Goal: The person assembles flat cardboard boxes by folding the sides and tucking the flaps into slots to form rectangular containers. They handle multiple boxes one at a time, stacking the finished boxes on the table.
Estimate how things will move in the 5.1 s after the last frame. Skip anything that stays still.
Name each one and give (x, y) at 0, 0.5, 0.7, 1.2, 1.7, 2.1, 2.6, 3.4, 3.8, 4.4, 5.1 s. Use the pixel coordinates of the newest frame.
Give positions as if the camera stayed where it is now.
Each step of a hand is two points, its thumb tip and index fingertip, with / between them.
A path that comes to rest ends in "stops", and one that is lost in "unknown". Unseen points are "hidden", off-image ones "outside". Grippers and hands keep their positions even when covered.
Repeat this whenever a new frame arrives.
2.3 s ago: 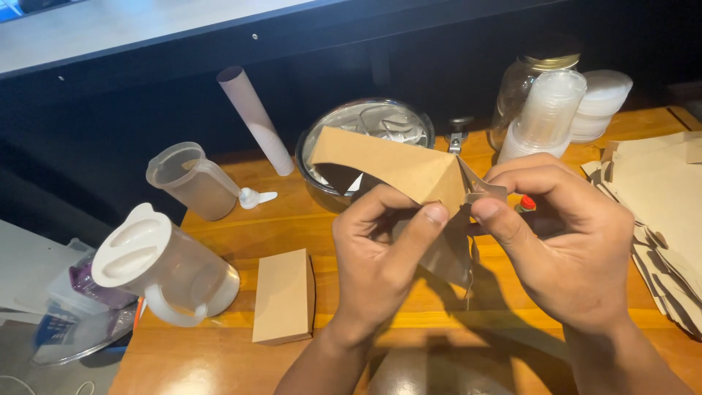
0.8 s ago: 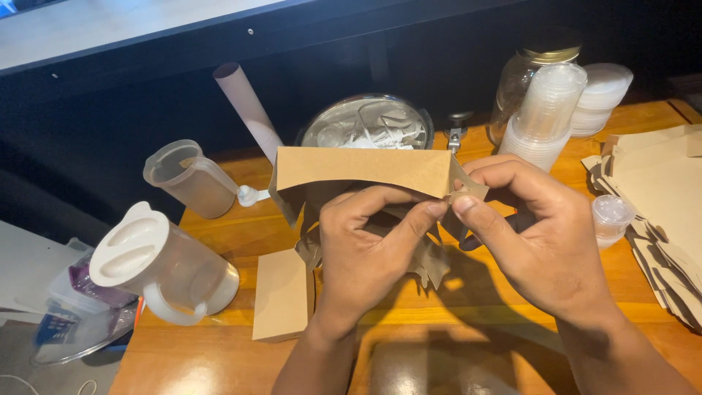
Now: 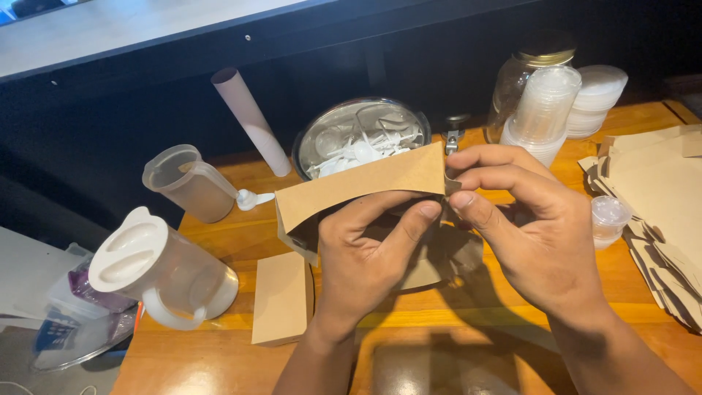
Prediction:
brown cardboard box: (367, 189) (368, 191) (368, 191) (406, 183) (401, 191) (444, 181) (412, 195) (402, 190) (399, 192) (394, 189) (374, 187)
left hand: (432, 205)/(430, 200) (412, 207)/(408, 199) (407, 207)/(403, 194) (418, 207)/(411, 203) (389, 175)/(395, 188) (448, 249)/(447, 172) (465, 227)/(449, 208) (452, 211)/(440, 191) (456, 211)/(445, 196) (456, 208)/(430, 192) (414, 187)/(408, 194)
right hand: (456, 197)/(455, 190) (445, 222)/(449, 201) (441, 228)/(452, 194) (427, 223)/(435, 190) (436, 269)/(425, 264) (485, 248)/(503, 207) (508, 195)/(502, 187) (481, 191)/(514, 150) (481, 197)/(503, 155) (486, 189)/(543, 150) (452, 243)/(466, 232)

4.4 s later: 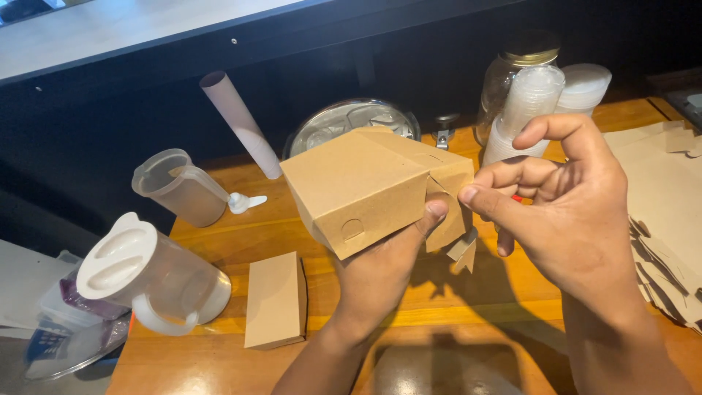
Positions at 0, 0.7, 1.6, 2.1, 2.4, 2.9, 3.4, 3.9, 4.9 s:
brown cardboard box: (378, 189) (359, 187) (351, 190) (355, 198) (368, 203) (436, 189) (403, 184) (400, 167) (433, 190)
left hand: (440, 206)/(414, 192) (396, 187)/(392, 193) (415, 193)/(410, 178) (419, 200)/(422, 215) (420, 209)/(423, 220) (451, 278)/(465, 240) (400, 185)/(403, 178) (429, 297)/(418, 170) (441, 210)/(436, 196)
right hand: (469, 187)/(523, 148) (436, 241)/(451, 230) (451, 190)/(463, 189) (446, 193)/(457, 194) (450, 264)/(459, 159) (476, 207)/(525, 151) (481, 201)/(484, 224) (449, 225)/(457, 237) (475, 187)/(480, 213)

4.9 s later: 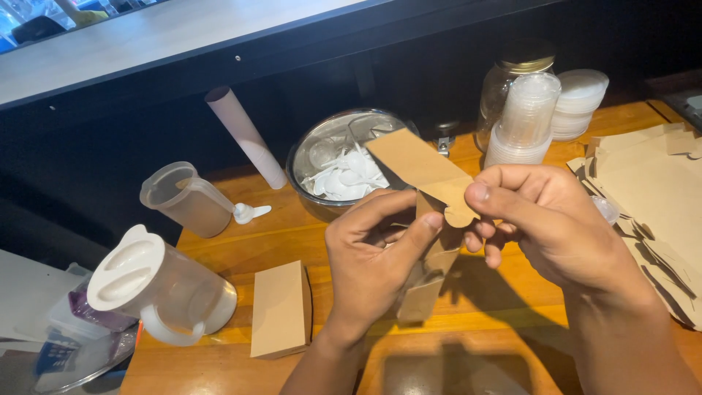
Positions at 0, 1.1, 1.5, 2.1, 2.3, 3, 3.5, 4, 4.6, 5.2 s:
brown cardboard box: (430, 197) (437, 207) (431, 201) (432, 204) (431, 202) (419, 199) (407, 195) (404, 196) (444, 197) (467, 181)
left hand: (437, 217)/(432, 203) (438, 214)/(430, 186) (434, 211)/(427, 183) (437, 211)/(426, 178) (423, 207)/(407, 196) (421, 209)/(403, 208) (409, 206)/(394, 202) (413, 213)/(395, 210) (460, 273)/(474, 279) (364, 217)/(321, 147)
right hand: (470, 194)/(477, 218) (456, 192)/(470, 190) (445, 205)/(462, 210) (459, 203)/(465, 217) (459, 251)/(463, 233) (450, 227)/(467, 237) (451, 220)/(459, 217) (441, 218)/(453, 222) (532, 168)/(462, 125) (601, 184)/(556, 76)

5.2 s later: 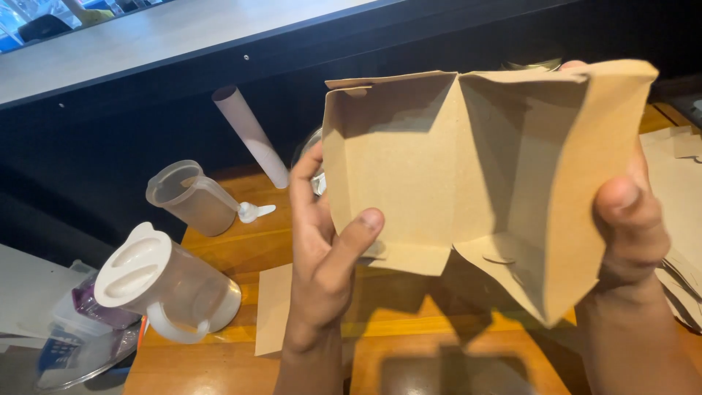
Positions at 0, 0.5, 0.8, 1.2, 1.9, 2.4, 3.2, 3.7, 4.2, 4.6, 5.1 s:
brown cardboard box: (477, 181) (426, 180) (457, 165) (481, 171) (491, 164) (509, 163) (528, 173) (538, 346) outside (273, 278) (269, 280)
left hand: (374, 216)/(331, 146) (369, 203)/(322, 144) (412, 237)/(355, 134) (404, 245)/(355, 135) (443, 252)/(394, 160) (462, 258)/(427, 176) (542, 305)/(423, 194) outside/(510, 251) outside/(508, 296) (310, 295)/(256, 239) (301, 272)/(259, 252)
right hand: (614, 185)/(568, 77) (485, 245)/(526, 123) (511, 211)/(557, 91) (570, 182)/(571, 77) (540, 191)/(579, 78) (551, 181)/(590, 77) (641, 230)/(602, 102) outside/(603, 297) outside/(627, 348) outside outside

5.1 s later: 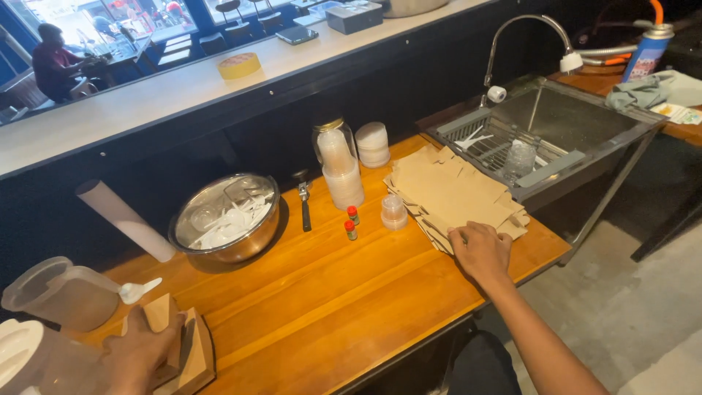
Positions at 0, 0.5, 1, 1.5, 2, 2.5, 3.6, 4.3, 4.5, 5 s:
brown cardboard box: (154, 329) (147, 343) stops
brown cardboard box blank: (455, 195) (455, 195) (455, 195) (444, 188) (451, 172) (448, 185) (401, 196) (291, 203) (277, 205) (263, 210)
left hand: (179, 305)/(140, 307) (273, 311)/(273, 321) (269, 307)/(271, 314) (268, 306)/(270, 312) (271, 308)/(270, 315) (320, 304)/(318, 302) (341, 222)/(343, 174) (221, 222)/(222, 214) (215, 226)/(209, 229) (205, 227)/(202, 220)
right hand: (453, 230)/(454, 239) (437, 233)/(450, 216) (427, 219)/(452, 214) (420, 205)/(422, 213) (453, 156)/(459, 171) (446, 180)/(451, 192) (369, 198)/(376, 189) (268, 184)/(275, 166) (265, 190)/(270, 183) (250, 207)/(251, 204)

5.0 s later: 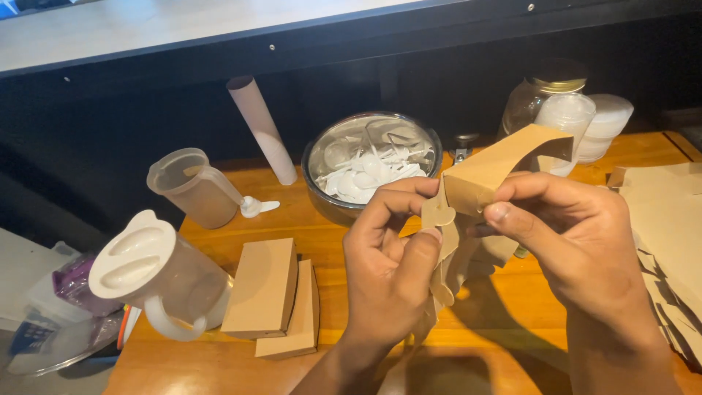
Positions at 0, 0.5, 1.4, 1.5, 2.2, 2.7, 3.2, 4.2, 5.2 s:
brown cardboard box blank: (472, 203) (486, 190) (486, 195) (487, 195) (469, 206) (472, 205) (476, 218) (424, 189) (396, 191)
left hand: (427, 230)/(427, 218) (446, 216)/(445, 219) (449, 216)/(448, 210) (449, 216)/(448, 210) (457, 228)/(447, 179) (389, 203)/(401, 168) (381, 199)/(379, 164) (450, 212)/(433, 227) (456, 212)/(448, 215)
right hand: (490, 211)/(491, 204) (478, 219)/(479, 220) (465, 223)/(462, 209) (460, 221)/(457, 215) (457, 212)/(461, 202) (495, 226)/(473, 215) (595, 155)/(605, 149) (500, 205)/(497, 200) (482, 199)/(473, 201)

